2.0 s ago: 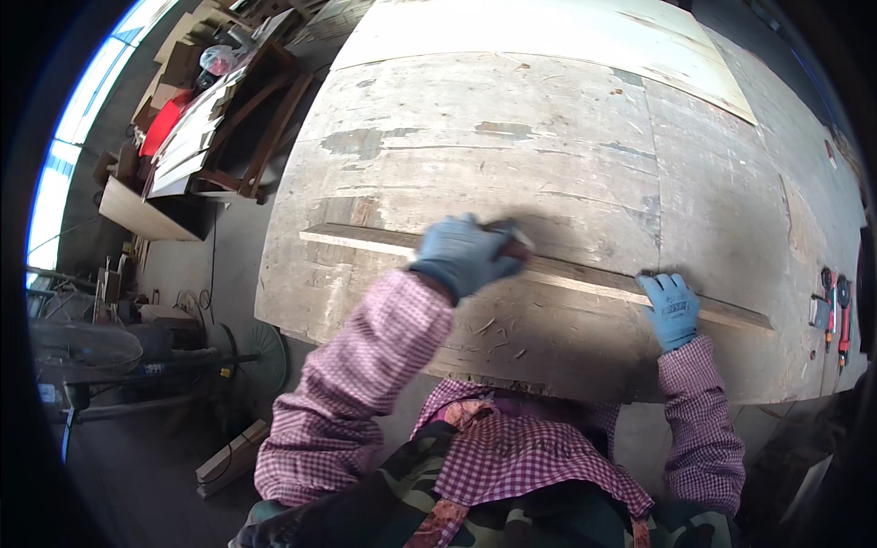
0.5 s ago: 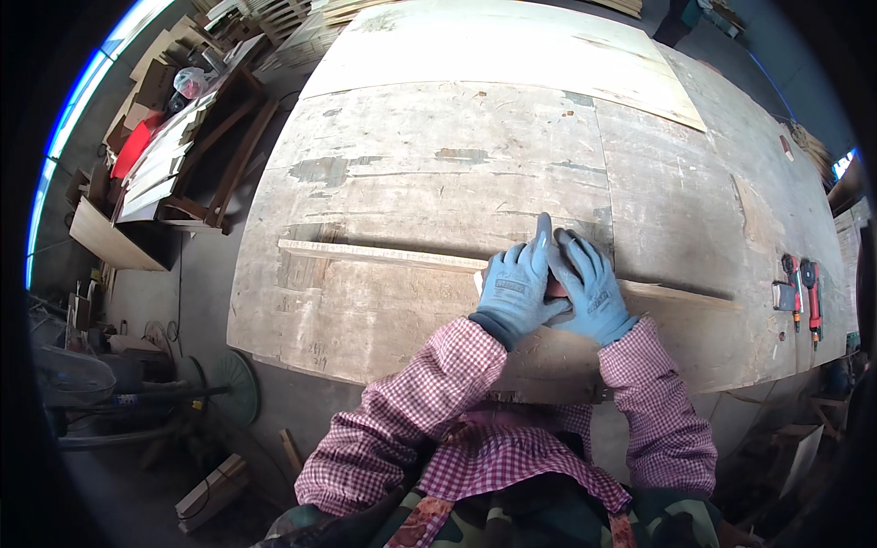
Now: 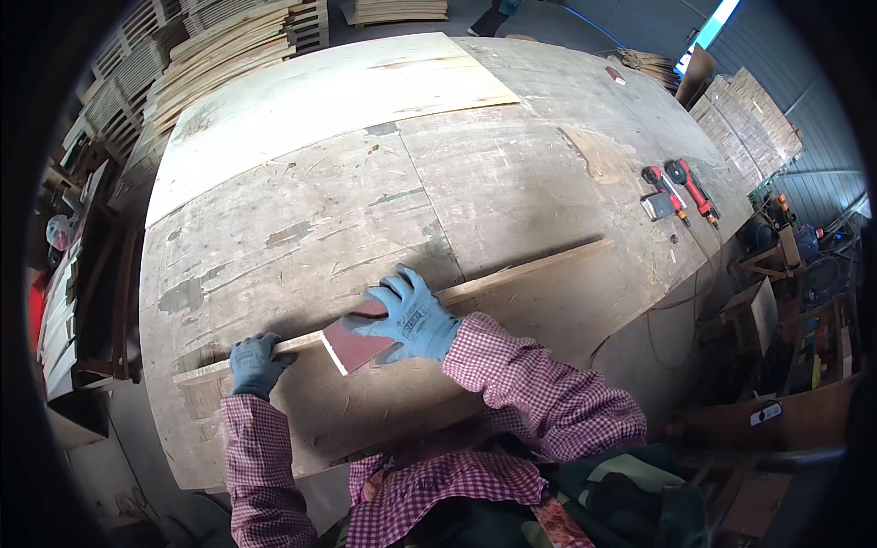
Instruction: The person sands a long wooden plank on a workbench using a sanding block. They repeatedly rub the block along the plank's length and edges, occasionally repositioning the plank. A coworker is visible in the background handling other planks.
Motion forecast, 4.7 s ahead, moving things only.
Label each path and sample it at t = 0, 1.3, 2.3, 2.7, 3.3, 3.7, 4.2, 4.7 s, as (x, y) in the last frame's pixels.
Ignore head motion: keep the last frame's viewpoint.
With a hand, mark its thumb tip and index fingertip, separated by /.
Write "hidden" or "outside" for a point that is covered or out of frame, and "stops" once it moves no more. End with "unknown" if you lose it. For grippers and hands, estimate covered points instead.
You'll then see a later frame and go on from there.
long wooden plank: (404, 312) (394, 316) (380, 327) (405, 314) (403, 327) (401, 332) (389, 338) (389, 337)
maroon sanding block: (362, 338) (509, 256) (430, 293) (441, 278) (424, 307) (578, 260) (368, 334) (454, 305)
left hand: (292, 358)/(277, 343) (292, 356)/(277, 345) (297, 361)/(283, 345) (283, 361)/(271, 348) (264, 363)/(266, 348) (273, 364)/(274, 350) (280, 361)/(278, 350) (273, 376)/(266, 355)
right hand: (380, 363)/(346, 326) (506, 282)/(520, 244) (432, 321)/(436, 274) (439, 310)/(448, 260) (428, 333)/(432, 288) (574, 271)/(595, 251) (370, 352)/(376, 313) (459, 322)/(452, 289)

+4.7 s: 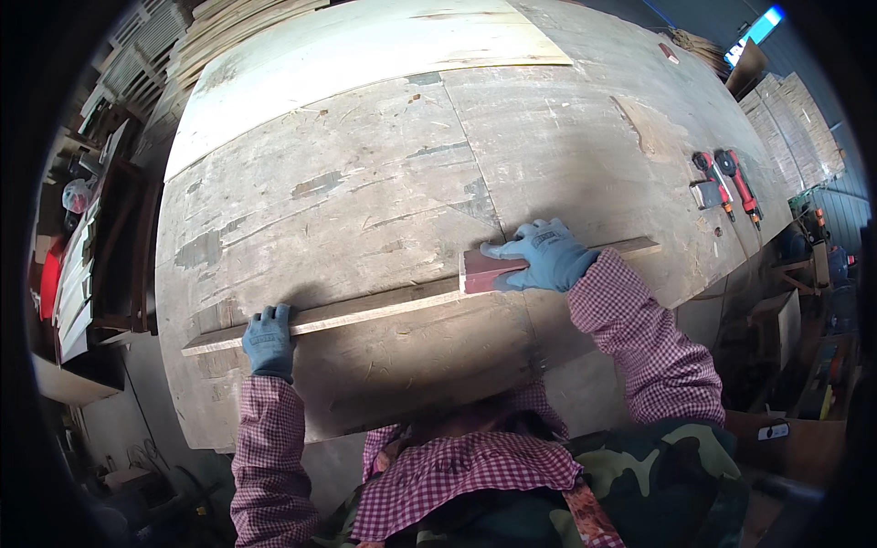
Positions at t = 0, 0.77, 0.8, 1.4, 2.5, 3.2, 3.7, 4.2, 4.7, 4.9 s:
long wooden plank: (418, 297) (442, 283) (440, 284) (447, 283) (454, 263) (446, 264) (467, 263) (474, 269) (449, 295) (468, 292)
maroon sanding block: (492, 270) (658, 241) (652, 241) (620, 232) (429, 265) (538, 238) (662, 213) (669, 218) (566, 240) (567, 251)
left hand: (292, 334)/(285, 313) (332, 320)/(316, 304) (333, 321)/(316, 304) (331, 315)/(315, 298) (317, 318)/(302, 299) (309, 315)/(291, 293) (313, 315)/(297, 296) (313, 315)/(296, 298) (335, 341)/(323, 299) (352, 343)/(332, 286)
right hand: (496, 290)/(490, 252) (633, 254)/(651, 232) (639, 256)/(657, 236) (608, 241)/(632, 224) (418, 299)/(432, 248) (524, 263)/(554, 226) (647, 221)/(668, 220) (668, 215)/(675, 217) (554, 264)/(575, 234) (557, 280)/(578, 244)

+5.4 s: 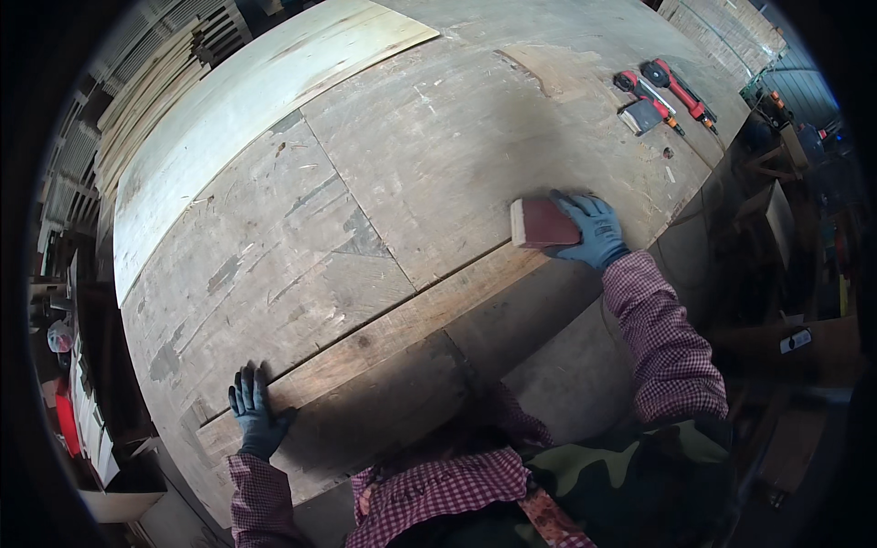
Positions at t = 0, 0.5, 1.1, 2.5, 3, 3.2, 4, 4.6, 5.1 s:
long wooden plank: (404, 325) (400, 316) (386, 331) (389, 338) (403, 335) (387, 343) (386, 356) (422, 313) (378, 320)
maroon sanding block: (545, 223) (380, 301) (563, 195) (350, 344) (570, 223) (431, 296) (349, 346) (588, 179) (458, 252)
left hand: (291, 412)/(255, 369) (290, 407)/(257, 364) (307, 402)/(272, 362) (298, 411)/(264, 388) (302, 409)/(272, 395) (300, 411)/(270, 396) (298, 408)/(272, 393) (295, 413)/(260, 392) (300, 397)/(269, 359)
right hand: (552, 253)/(556, 193) (390, 330)/(385, 268) (562, 220)/(582, 172) (370, 372)/(346, 307) (577, 250)/(566, 201) (446, 315)/(432, 262) (366, 368)/(347, 312) (588, 198)/(612, 169) (453, 283)/(477, 229)

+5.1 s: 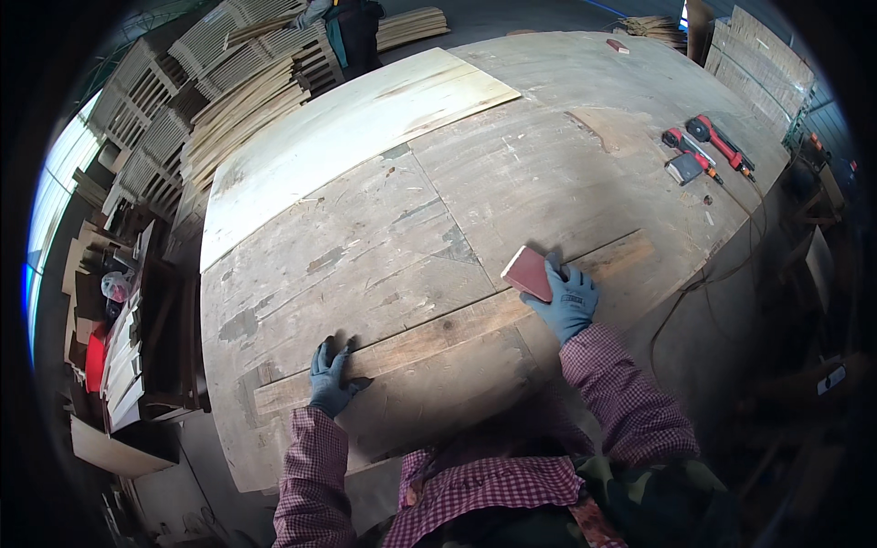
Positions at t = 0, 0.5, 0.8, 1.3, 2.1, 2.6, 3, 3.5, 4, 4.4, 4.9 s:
long wooden plank: (455, 327) (455, 351) (464, 371) (477, 362) (515, 321) (454, 367) (448, 370) (456, 363) (448, 365) (482, 361) (368, 333)
maroon sanding block: (532, 274) (640, 267) (642, 292) (479, 350) (387, 372) (370, 409) (283, 426) (365, 403) (497, 368) (442, 294) (591, 189)
left hand: (368, 384)/(349, 343) (379, 408)/(351, 354) (378, 424)/(351, 371) (387, 419)/(349, 356) (435, 407)/(434, 354) (371, 397)/(355, 366) (286, 390)/(252, 387) (375, 382)/(335, 348) (507, 355)/(473, 312) (392, 222)/(400, 248) (327, 362)/(289, 312)
right hand: (525, 300)/(548, 256) (623, 275)/(647, 242) (621, 291)/(648, 255) (467, 354)/(482, 315) (513, 340)/(512, 327) (566, 345)/(555, 312) (577, 332)/(559, 298) (565, 344)/(552, 300) (548, 316)/(538, 295) (561, 362)/(550, 312) (549, 315)/(548, 327)

